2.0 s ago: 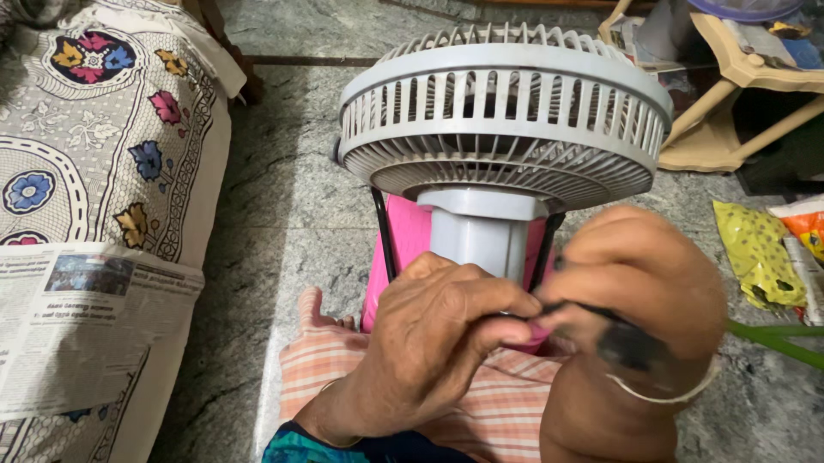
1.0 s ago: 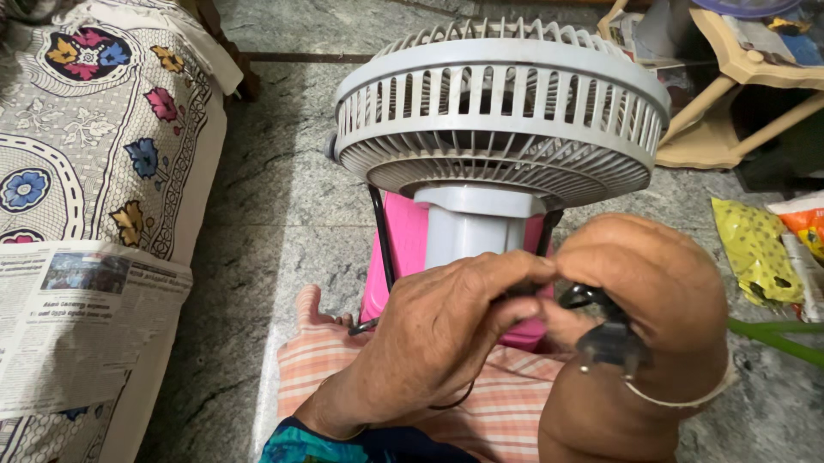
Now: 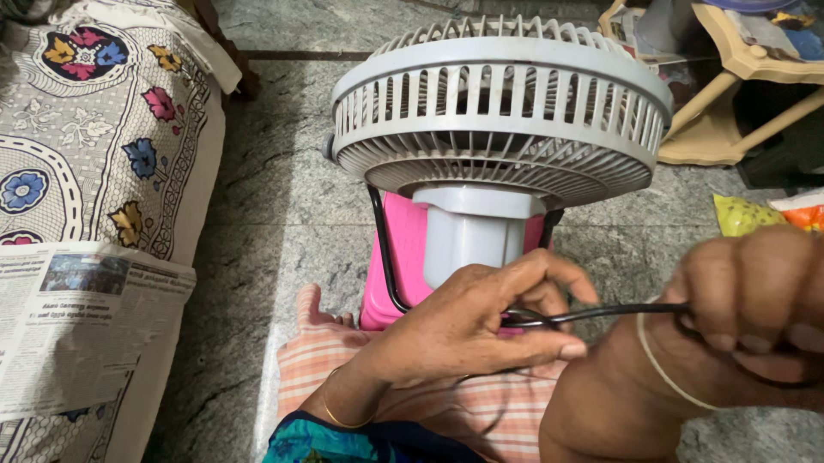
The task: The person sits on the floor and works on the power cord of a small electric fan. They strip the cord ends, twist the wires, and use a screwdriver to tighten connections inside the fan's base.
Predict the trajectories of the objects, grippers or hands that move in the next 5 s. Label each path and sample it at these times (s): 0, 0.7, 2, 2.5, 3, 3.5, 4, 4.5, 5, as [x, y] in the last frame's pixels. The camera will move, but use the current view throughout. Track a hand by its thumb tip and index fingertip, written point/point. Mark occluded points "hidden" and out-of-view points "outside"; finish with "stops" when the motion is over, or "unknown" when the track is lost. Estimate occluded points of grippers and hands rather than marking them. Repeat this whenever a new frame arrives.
black power cord with plug: [663, 311] [582, 328] [605, 267] [560, 286] [666, 291] [576, 265] [536, 283] [508, 331] [484, 294]
left hand: [565, 357]/[574, 305] [540, 370]/[503, 363] [502, 275]/[480, 263] [494, 268]/[502, 240] [532, 278]/[512, 260] [531, 256]/[515, 255] [565, 358]/[525, 229] [544, 372]/[517, 294] [466, 244]/[490, 238]
right hand: outside/[809, 353] [551, 306]/[547, 263] [655, 315]/[659, 247] [562, 322]/[582, 284] [742, 303]/[722, 284] [530, 290]/[545, 247] [519, 289]/[543, 202] [519, 348]/[532, 226] [470, 311]/[502, 215]

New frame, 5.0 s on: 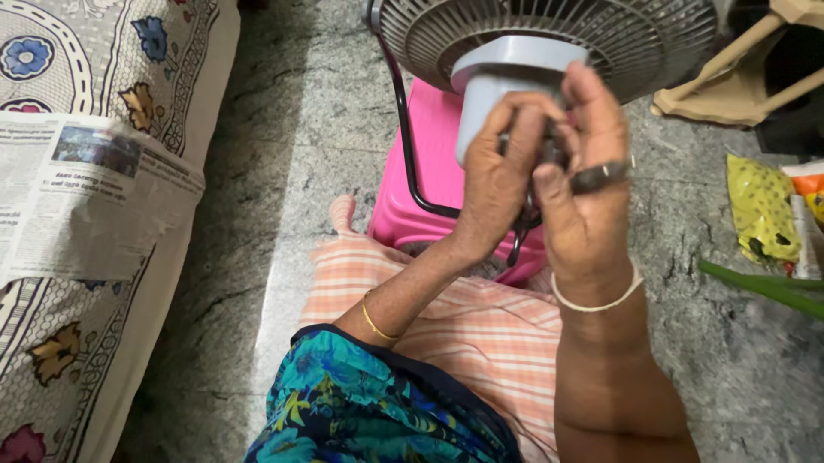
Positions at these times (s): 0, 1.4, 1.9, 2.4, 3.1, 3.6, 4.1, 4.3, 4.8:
black power cord with plug: [551, 165] [405, 159] [412, 169] [428, 164] [454, 127] [487, 101] [494, 111] stops
small crumpled paper wad: hidden [532, 196] [532, 196] [532, 196] [642, 115] [544, 39] [545, 70] [569, 64] [559, 77]
left hand: [542, 107]/[558, 115] [398, 129]/[400, 138] [400, 135]/[398, 138] [413, 114]/[408, 117] [492, 99]/[483, 93] [532, 66]/[527, 51] [544, 91]/[532, 66] [560, 103]/[552, 62] [559, 102]/[551, 60]
right hand: [545, 168]/[586, 76] [544, 157]/[559, 135] [550, 153]/[570, 144] [541, 185]/[528, 177] [638, 129]/[656, 107] [534, 93]/[546, 41] [549, 78]/[564, 52] [577, 62]/[598, 39] [576, 78]/[581, 61]

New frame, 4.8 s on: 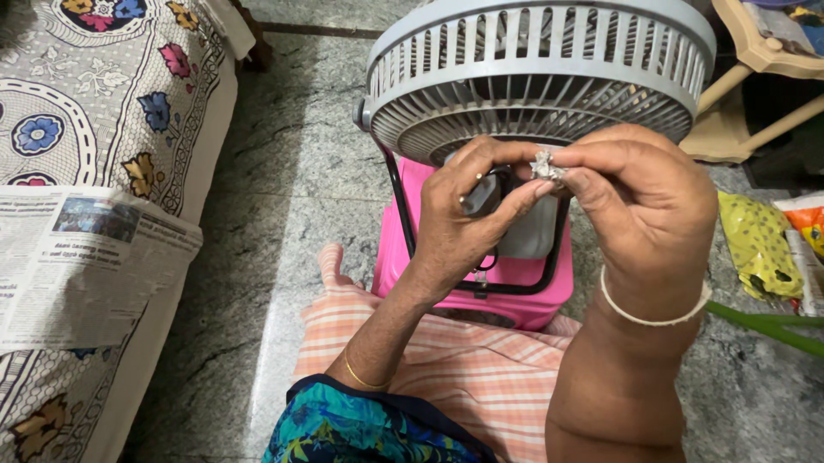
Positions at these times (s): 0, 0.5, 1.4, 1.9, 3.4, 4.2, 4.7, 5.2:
black power cord with plug: [483, 199] [486, 205] [485, 209] [492, 200] [492, 194] [497, 193] [498, 190] [499, 186]
small crumpled paper wad: [546, 167] [559, 188] [554, 186] [561, 186] hidden hidden [582, 174] [587, 158]
left hand: [548, 187]/[536, 149] [544, 196]/[548, 176] [543, 192]/[541, 179] [548, 184]/[546, 171] [528, 177]/[521, 138] [531, 180]/[524, 140] [532, 176]/[527, 139] [535, 175]/[531, 134]
right hand: [562, 172]/[566, 157] [553, 196]/[560, 166] [552, 195]/[568, 171] [549, 195]/[574, 166] [544, 167]/[551, 152] [545, 168]/[559, 159] [589, 180]/[595, 175] [586, 167]/[597, 160]

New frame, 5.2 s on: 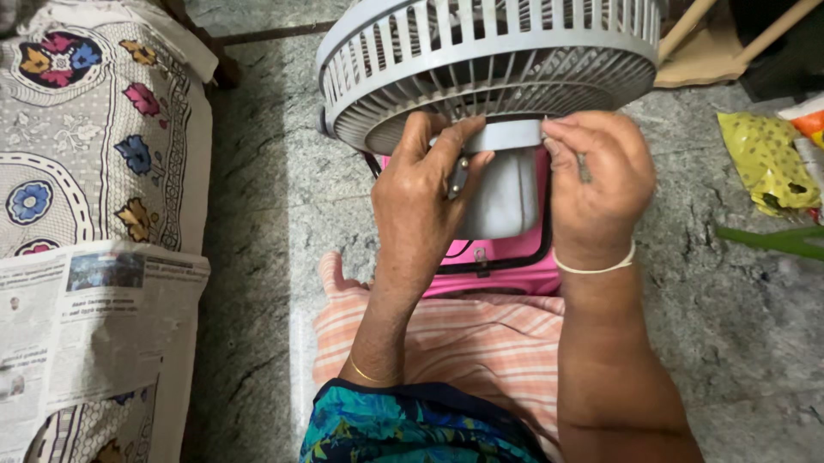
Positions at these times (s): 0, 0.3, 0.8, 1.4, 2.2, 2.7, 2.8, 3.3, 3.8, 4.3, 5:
black power cord with plug: [457, 177] [457, 179] [456, 182] [452, 186] [452, 185] [450, 184] [449, 184] [452, 184] [449, 187] [444, 189] [453, 191]
small crumpled paper wad: [545, 129] [551, 131] [545, 141] [503, 179] [511, 189] [510, 195] [498, 202] hidden hidden hidden [518, 193]
right hand: [546, 137]/[555, 130] [558, 138]/[563, 131] [551, 155]/[555, 146] [515, 192]/[501, 180] [516, 192]/[522, 185] [522, 211]/[514, 203] [507, 216]/[502, 210] [535, 184]/[535, 174] [500, 203]/[504, 195] [471, 238]/[466, 228] [520, 202]/[527, 195]

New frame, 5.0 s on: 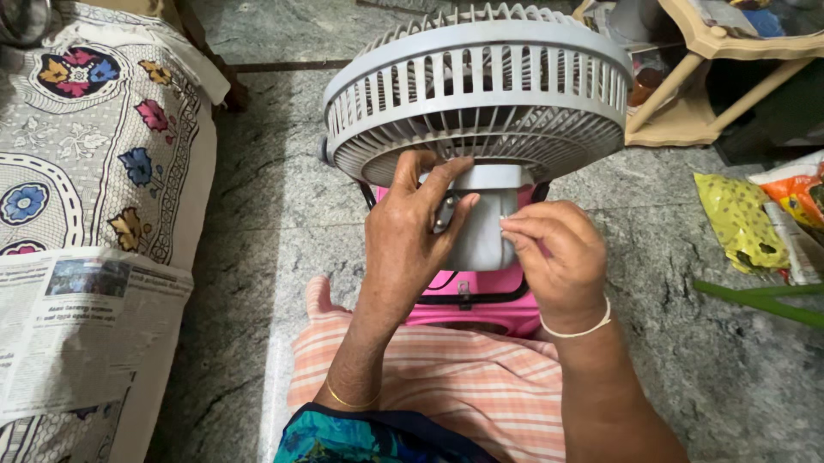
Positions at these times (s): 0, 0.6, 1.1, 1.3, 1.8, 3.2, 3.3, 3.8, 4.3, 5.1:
black power cord with plug: [444, 215] [462, 250] [494, 258] [493, 255] [453, 249] [448, 247] [445, 245] [472, 248] [471, 267] [532, 189]
small crumpled paper wad: [503, 221] [501, 211] [539, 231] [526, 233] [461, 196] [438, 174] [433, 171] [511, 227] [509, 254] [414, 182]
left hand: [475, 198]/[465, 162] [486, 233]/[497, 194] [546, 272]/[528, 206] [542, 252]/[527, 215] [457, 201]/[454, 185] [439, 180]/[436, 168] [432, 174]/[431, 164] [510, 234]/[508, 217] [514, 257]/[502, 238] [418, 186]/[414, 172]
right hand: [506, 230]/[511, 224] [510, 219]/[520, 214] [547, 236]/[554, 226] [539, 243]/[542, 239] [442, 329]/[476, 244] [466, 299]/[488, 266] [473, 284]/[485, 264] [535, 242]/[534, 231] [500, 343]/[457, 230] [514, 171]/[524, 163]

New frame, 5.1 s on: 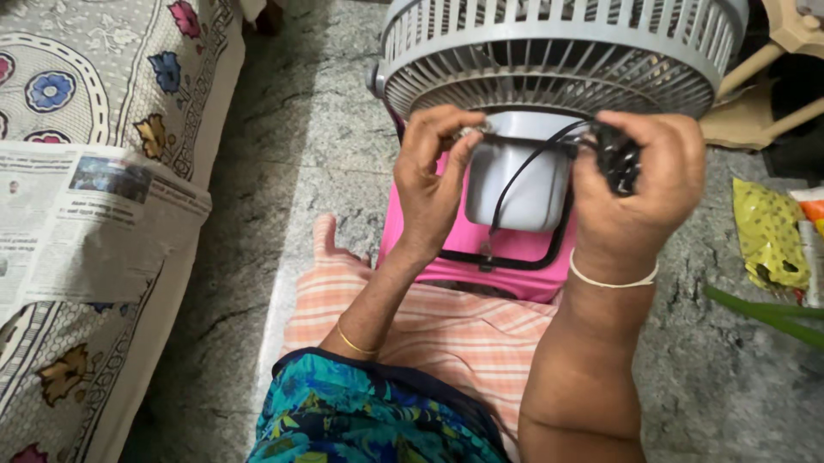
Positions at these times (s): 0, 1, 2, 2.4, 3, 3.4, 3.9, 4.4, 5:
black power cord with plug: [610, 154] [591, 156] [584, 163] [585, 163] [591, 162] [590, 165] stops
small crumpled paper wad: [472, 130] [476, 131] [452, 159] [461, 165] [480, 176] [467, 187] hidden hidden [510, 116]
left hand: [476, 135]/[475, 118] [460, 145]/[458, 133] [451, 157]/[451, 152] [479, 180]/[488, 173] [471, 179]/[469, 171] [463, 187]/[462, 182] [473, 190]/[479, 186] [460, 173]/[464, 169] [486, 125]/[496, 98]
right hand: [592, 132]/[609, 123] [566, 140]/[577, 127] [565, 143]/[577, 130] [565, 142]/[578, 128] [570, 138]/[585, 124] [571, 140]/[584, 128] stops

